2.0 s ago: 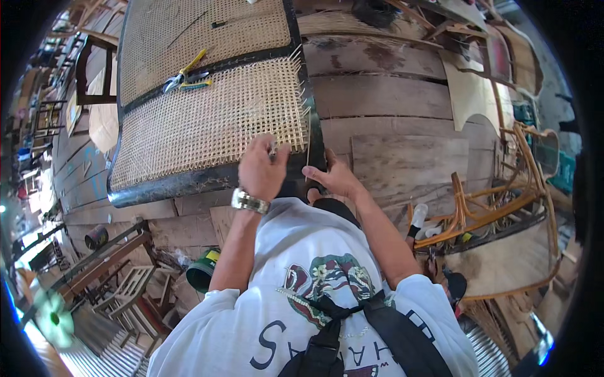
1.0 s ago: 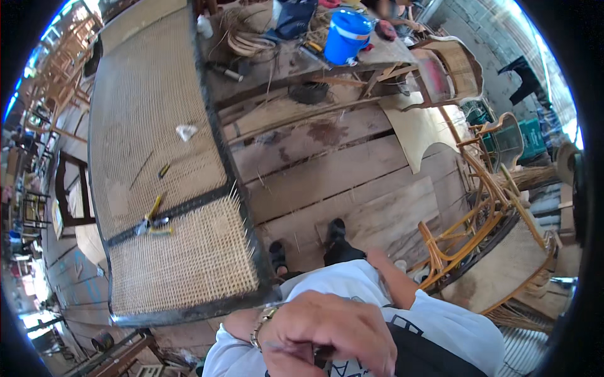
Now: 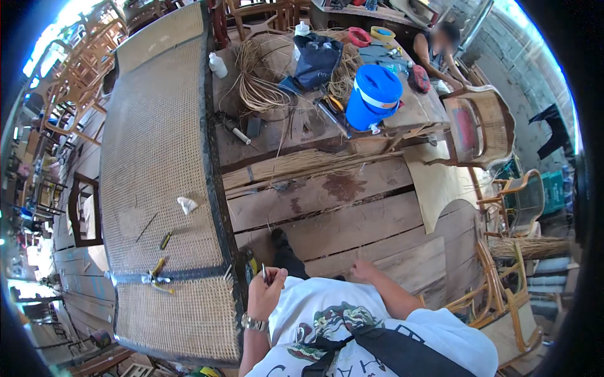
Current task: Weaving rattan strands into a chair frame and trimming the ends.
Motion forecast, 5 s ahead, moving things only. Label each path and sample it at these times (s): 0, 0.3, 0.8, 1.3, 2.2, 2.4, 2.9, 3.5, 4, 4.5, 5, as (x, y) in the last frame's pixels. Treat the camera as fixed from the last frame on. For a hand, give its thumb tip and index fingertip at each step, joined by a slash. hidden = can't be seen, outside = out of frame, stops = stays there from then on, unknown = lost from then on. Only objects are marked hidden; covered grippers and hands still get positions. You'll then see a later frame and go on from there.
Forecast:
small knife: (264, 273) (243, 227) (226, 196) (231, 136) (257, 121) (257, 110) (258, 81) (246, 119) (247, 123) hidden hidden
tied bundle of rattan strands: (255, 87) (255, 87) (255, 87) (259, 71) (260, 79) (263, 74) (273, 76) (264, 87) (262, 97) (264, 92) (263, 83)
left hand: (284, 271)/(282, 277) (258, 225)/(258, 232) (241, 187)/(244, 197) (247, 131)/(249, 140) (261, 92)/(265, 99) (276, 85)/(274, 92) (272, 74)/(275, 77) (257, 104)/(257, 107) (262, 119)/(262, 124) (269, 100)/(269, 104) (276, 96)/(274, 102)
right hand: (351, 272)/(354, 269) (314, 179)/(317, 178) (255, 119)/(256, 97) (270, 86)/(268, 82) (272, 101)/(272, 98) (278, 101)/(278, 97) (299, 85)/(297, 85) (294, 94)/(293, 93) (290, 113)/(288, 113) (289, 124)/(290, 114) (275, 110)/(278, 106)

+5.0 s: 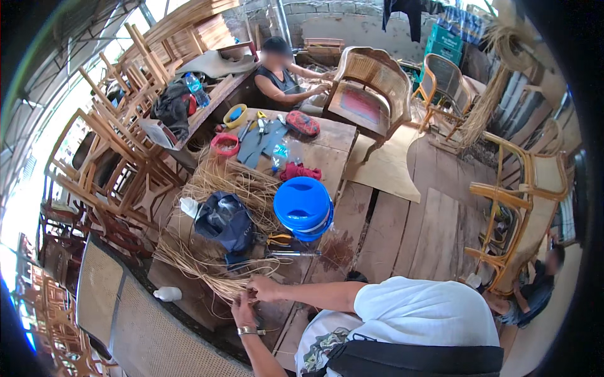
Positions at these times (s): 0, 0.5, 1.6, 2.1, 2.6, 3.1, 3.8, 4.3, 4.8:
small knife: hidden hidden (250, 332) (260, 349) outside outside outside (163, 342) hidden
tied bundle of rattan strands: (217, 282) (222, 283) (227, 286) (224, 297) (225, 294) (218, 296) stops
single long rattan strand: hidden hidden (235, 311) (234, 325) (282, 347) (302, 344) (336, 336) (312, 335) (239, 265)
left hand: (241, 290)/(245, 293) (233, 307)/(236, 305) (239, 319)/(243, 318) (245, 339)/(248, 336) outside outside outside (171, 351)/(164, 349) (201, 278)/(200, 276)
right hand: (251, 295)/(249, 289) (243, 287)/(246, 288) (252, 281)/(250, 281) (256, 307)/(264, 307) (217, 288)/(217, 293) (229, 299)/(233, 302) (398, 274)/(397, 273) (463, 269)/(463, 263) (266, 271)/(267, 269)

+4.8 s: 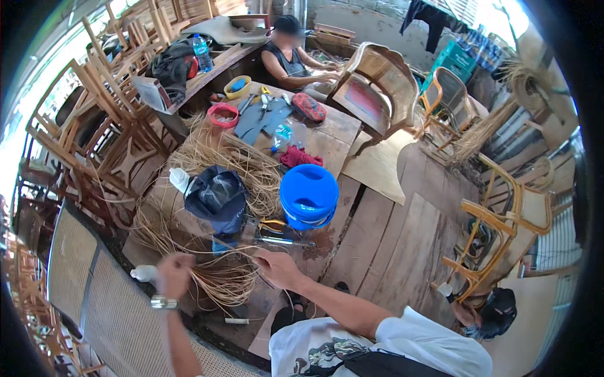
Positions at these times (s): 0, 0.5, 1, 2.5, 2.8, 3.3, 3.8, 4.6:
small knife: hidden hidden hidden (226, 273) (227, 256) (260, 282) (246, 266) hidden
single long rattan strand: (231, 251) (250, 250) (266, 250) (241, 265) (250, 267) (262, 271) (262, 269) (262, 266)
left hand: (187, 261)/(185, 258) (222, 282)/(215, 285) (217, 294)/(203, 278) (236, 273)/(243, 276) (238, 254)/(238, 263) (270, 280)/(274, 283) (254, 264)/(251, 265) (253, 268)/(250, 269)
right hand: (261, 259)/(261, 257) (279, 265)/(280, 267) (288, 265)/(289, 269) (254, 269)/(254, 270) (291, 282)/(289, 281) (281, 288)/(284, 287) (290, 286)/(287, 282) (287, 283)/(286, 277)

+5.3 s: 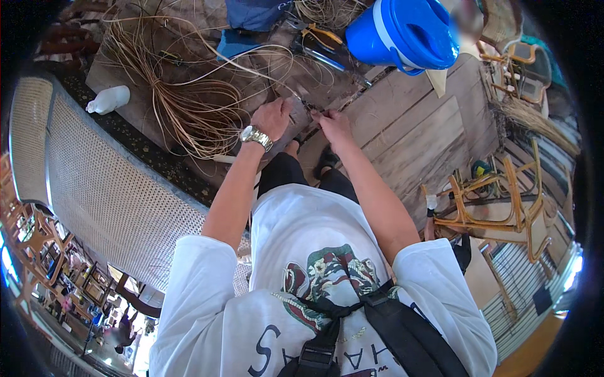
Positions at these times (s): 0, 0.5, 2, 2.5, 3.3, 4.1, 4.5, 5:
small knife: hidden (290, 102) (291, 95) (290, 95) (217, 69) (238, 85) (284, 173) (34, 114)
single long rattan strand: (280, 84) (281, 84) (320, 116) (304, 106) (255, 72) (301, 119) (316, 110) (267, 117)
left hand: (288, 105)/(282, 106) (286, 103)/(284, 106) (286, 97)/(280, 98) (288, 98)/(281, 100) (239, 67)/(247, 73) (257, 83)/(263, 89) (290, 187)/(285, 182) (45, 127)/(39, 132)
right hand: (313, 113)/(318, 121) (307, 109)/(312, 118) (330, 142)/(336, 129) (309, 113)/(308, 118) (340, 104)/(343, 99) (331, 147)/(330, 145) (308, 171)/(297, 150) (365, 150)/(363, 152)

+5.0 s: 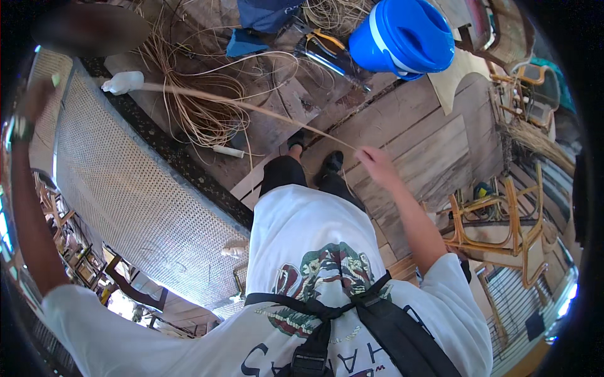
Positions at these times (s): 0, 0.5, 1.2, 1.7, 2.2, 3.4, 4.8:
small knife: (53, 83) (275, 99) (262, 75) (263, 74) (259, 72) (257, 70) (293, 101)
single long rattan strand: (264, 111) (300, 110) (292, 90) stops
left hand: (61, 97)/(55, 101) (296, 106)/(295, 122) (281, 76)/(276, 77) (279, 74)/(275, 74) (278, 75)/(277, 73) (275, 73)/(266, 67) (286, 105)/(282, 104)
right hand: (360, 154)/(358, 157) (306, 119)/(305, 124) (309, 113)/(313, 112) (314, 122)/(315, 117) (316, 119)/(315, 114) (316, 128)/(312, 117) (313, 121)/(317, 126)

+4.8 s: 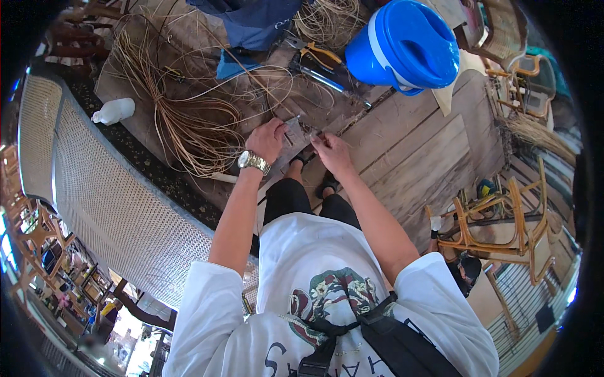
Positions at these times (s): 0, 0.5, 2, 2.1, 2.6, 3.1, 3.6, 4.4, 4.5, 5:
small knife: (291, 122) (289, 119) (288, 116) (287, 116) (288, 116) (287, 115) (263, 91) (355, 175) (361, 178) (397, 185)
single long rattan strand: (286, 107) (309, 132) (302, 123) (317, 137) (303, 125) (410, 245) (389, 199) (402, 223) (398, 216) (389, 234)
left hand: (284, 127)/(280, 125) (282, 123)/(278, 121) (284, 122)/(279, 120) (283, 121)/(278, 121) (283, 122)/(278, 122) (282, 122)/(277, 120) (281, 96)/(261, 105) (360, 179)/(359, 161) (362, 181)/(359, 160) (408, 200)/(403, 198)
right hand: (312, 140)/(316, 145) (342, 172)/(346, 175) (327, 145)/(331, 147) (352, 172)/(355, 175) (311, 135)/(313, 134) (422, 267)/(428, 263) (392, 219)/(390, 218) (415, 224)/(414, 216) (415, 224)/(415, 216) (402, 231)/(399, 229)

